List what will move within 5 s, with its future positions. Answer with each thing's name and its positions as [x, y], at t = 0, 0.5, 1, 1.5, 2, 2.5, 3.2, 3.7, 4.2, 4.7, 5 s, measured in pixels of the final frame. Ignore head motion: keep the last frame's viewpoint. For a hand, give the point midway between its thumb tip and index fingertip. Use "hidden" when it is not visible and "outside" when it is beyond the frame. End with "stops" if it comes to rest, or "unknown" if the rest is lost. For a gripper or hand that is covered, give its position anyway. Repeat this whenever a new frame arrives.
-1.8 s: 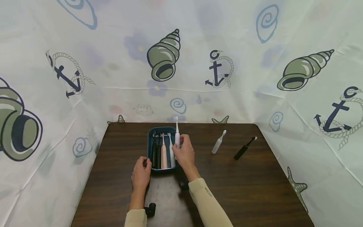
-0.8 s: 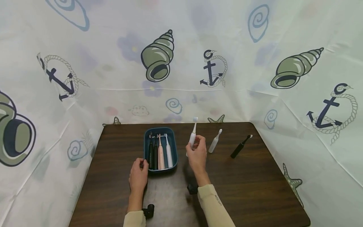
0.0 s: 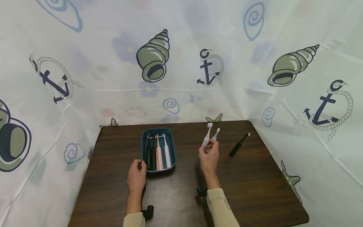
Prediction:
white electric toothbrush: [206, 140] [213, 142] [216, 145] [216, 146] [216, 147] [215, 148] [216, 150] [213, 150] stops
right hand: [200, 143] [207, 145] [210, 148] [210, 149] [209, 150] [209, 150] [209, 151] [210, 149] [213, 144] [210, 139] [208, 139]

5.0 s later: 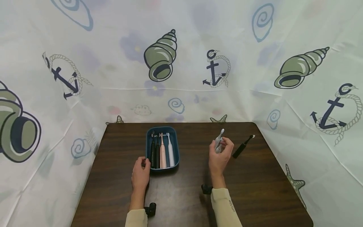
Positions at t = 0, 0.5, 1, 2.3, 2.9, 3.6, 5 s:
black electric toothbrush: [158, 153] [158, 153] [158, 153] [157, 148] [157, 148] [160, 144] [178, 138]
right hand: [213, 139] [200, 138] [174, 139] [152, 155] [153, 157] [156, 153] [171, 147]

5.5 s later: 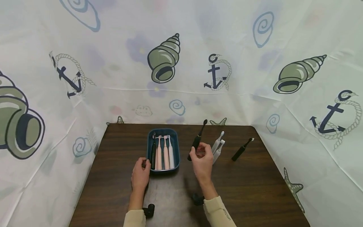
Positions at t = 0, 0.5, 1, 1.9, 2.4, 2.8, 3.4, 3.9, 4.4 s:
black electric toothbrush: [197, 140] [224, 140] [243, 145] [246, 152] [246, 153] [245, 152] [246, 152] [246, 152] [242, 151]
right hand: [190, 146] [214, 145] [233, 150] [237, 158] [236, 158] [235, 159] [236, 160] [236, 159] [238, 157]

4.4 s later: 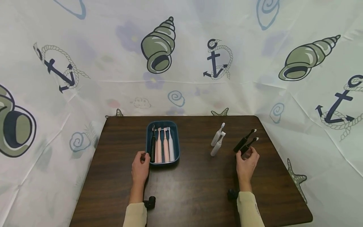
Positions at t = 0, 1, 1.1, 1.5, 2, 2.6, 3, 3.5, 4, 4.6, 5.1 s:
right hand: [240, 149] [238, 136] [236, 135] [226, 133] [204, 136] [177, 141] [166, 143] [153, 144] [148, 150] stops

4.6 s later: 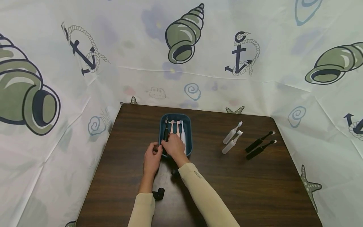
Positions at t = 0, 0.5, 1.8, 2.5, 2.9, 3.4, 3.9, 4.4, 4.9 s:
black electric toothbrush: [166, 135] [167, 135] [176, 127] [187, 122] [195, 120] [203, 123] [221, 129] [239, 136] [255, 141]
right hand: [160, 140] [161, 141] [171, 130] [181, 126] [188, 125] [195, 128] [211, 133] [229, 140] [245, 143]

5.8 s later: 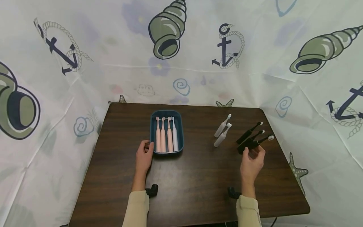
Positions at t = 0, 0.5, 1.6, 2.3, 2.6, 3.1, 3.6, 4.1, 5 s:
right hand: [245, 146] [245, 147] [242, 149] [243, 152] [251, 148] [246, 134] [203, 126] [175, 129] [163, 137]

